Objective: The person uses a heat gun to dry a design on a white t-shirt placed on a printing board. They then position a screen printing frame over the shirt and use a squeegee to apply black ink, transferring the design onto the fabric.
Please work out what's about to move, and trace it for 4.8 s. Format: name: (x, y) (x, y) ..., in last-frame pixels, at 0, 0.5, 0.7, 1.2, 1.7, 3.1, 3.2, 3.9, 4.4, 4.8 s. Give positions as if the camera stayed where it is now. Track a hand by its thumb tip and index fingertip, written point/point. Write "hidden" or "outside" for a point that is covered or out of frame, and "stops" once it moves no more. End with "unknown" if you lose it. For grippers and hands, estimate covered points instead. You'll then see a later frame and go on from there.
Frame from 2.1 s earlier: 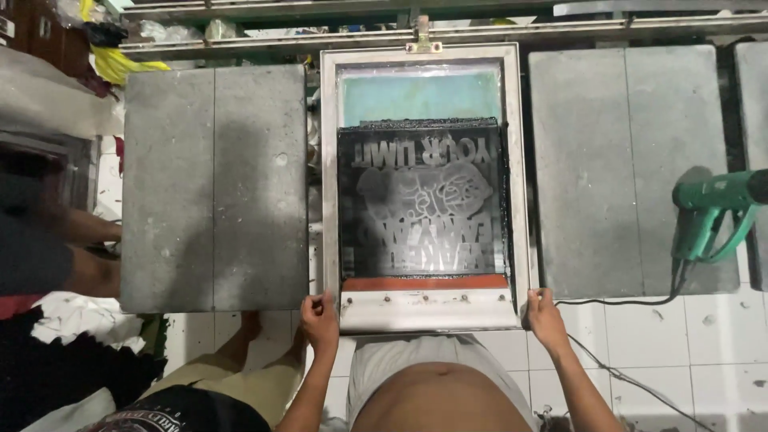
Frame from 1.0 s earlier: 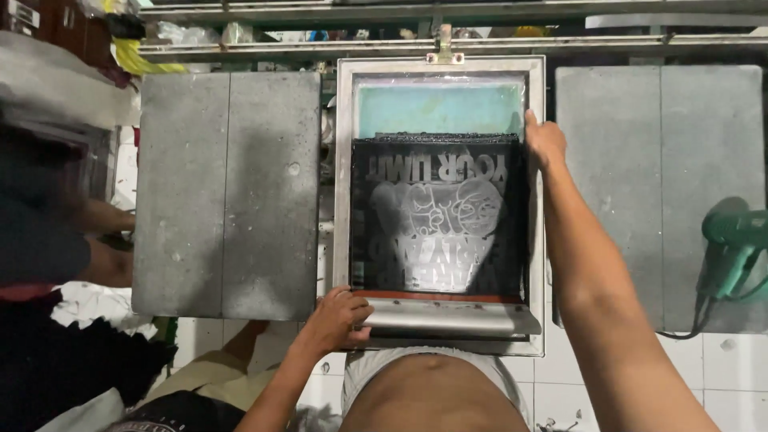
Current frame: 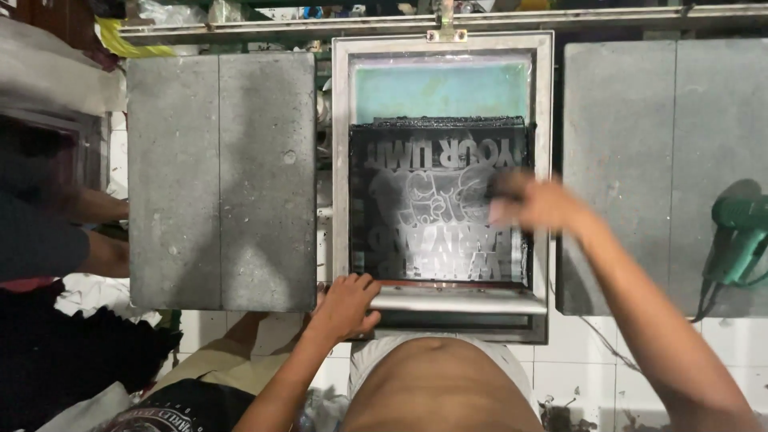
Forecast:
metal squeegee with orange blade: (444, 298) (442, 303) (442, 304) (444, 163) (439, 244) (443, 238) (444, 175) (441, 216) (442, 181) (440, 243)
left hand: (376, 313)/(378, 289) (363, 299)/(367, 293) (363, 304)/(367, 297) (361, 170)/(367, 159) (366, 244)/(367, 242) (357, 236)/(360, 230) (359, 182)/(360, 180) (359, 210)/(360, 207) (360, 188)/(361, 177) (360, 248)/(360, 238)
right hand: (478, 205)/(503, 186) (522, 311)/(510, 295) (520, 328)/(512, 300) (521, 181)/(515, 157) (519, 263)/(511, 234) (529, 246)/(518, 224) (523, 194)/(515, 173) (528, 224)/(516, 199) (522, 193)/(512, 172) (520, 260)/(510, 236)

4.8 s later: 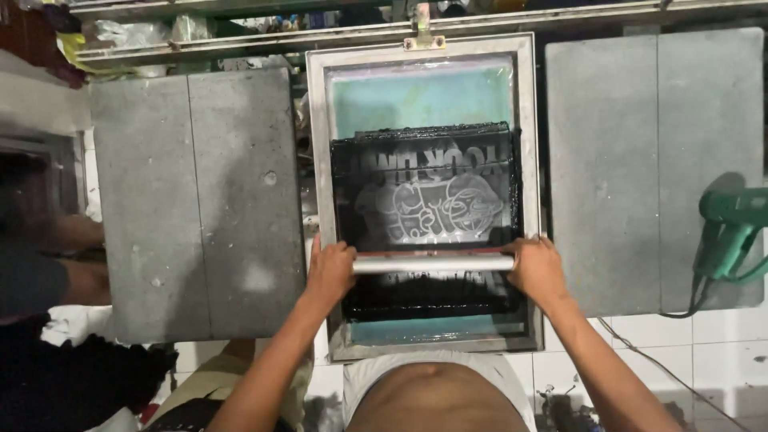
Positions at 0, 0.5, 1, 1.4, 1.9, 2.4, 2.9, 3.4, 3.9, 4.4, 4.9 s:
metal squeegee with orange blade: (432, 262) (430, 180) (431, 203) (431, 266) (432, 178) (429, 177) (428, 175) (429, 175) (430, 261) (428, 180) (429, 258)
left hand: (350, 274)/(350, 263) (350, 192)/(348, 183) (349, 223)/(348, 209) (352, 285)/(350, 275) (350, 189)/(348, 182) (345, 189)/(347, 177) (344, 190)/(348, 177) (346, 188)/(349, 180) (351, 266)/(351, 260) (346, 188)/(346, 180) (351, 268)/(350, 261)
right hand: (513, 277)/(502, 252) (509, 188)/(504, 167) (512, 218)/(506, 199) (511, 284)/(504, 262) (513, 190)/(503, 171) (510, 187)/(501, 168) (510, 185)/(501, 170) (509, 186)/(500, 171) (512, 278)/(498, 249) (508, 189)/(501, 166) (511, 274)/(500, 253)

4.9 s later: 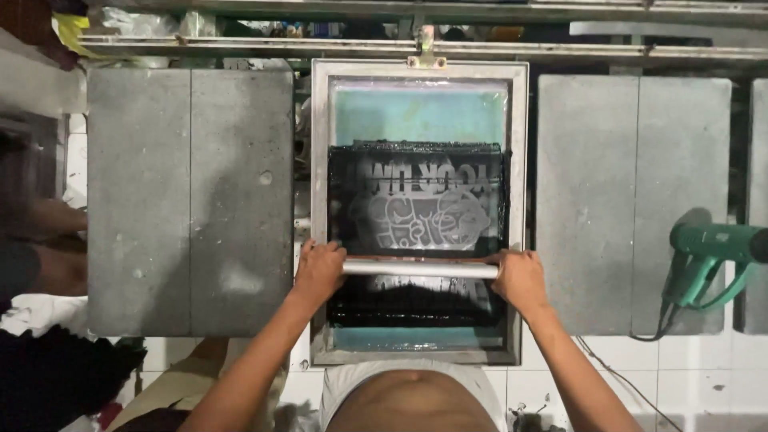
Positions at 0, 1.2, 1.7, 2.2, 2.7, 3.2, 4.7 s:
aluminum screen printing frame: (418, 212) (418, 212) (418, 212) (418, 212) (421, 216) (422, 218) (238, 193)
metal squeegee with orange blade: (419, 266) (420, 264) (416, 317) (417, 336) (419, 334) (419, 334) (259, 320)
left hand: (341, 272)/(340, 265) (341, 271)/(341, 264) (334, 320)/(352, 305) (345, 352)/(343, 328) (311, 320)/(314, 322) (311, 320)/(314, 321) (136, 314)/(148, 319)
right hand: (497, 286)/(487, 266) (498, 286)/(489, 263) (496, 345)/(485, 306) (488, 362)/(504, 329) (524, 332)/(525, 336) (526, 331)/(518, 348) (366, 294)/(364, 298)

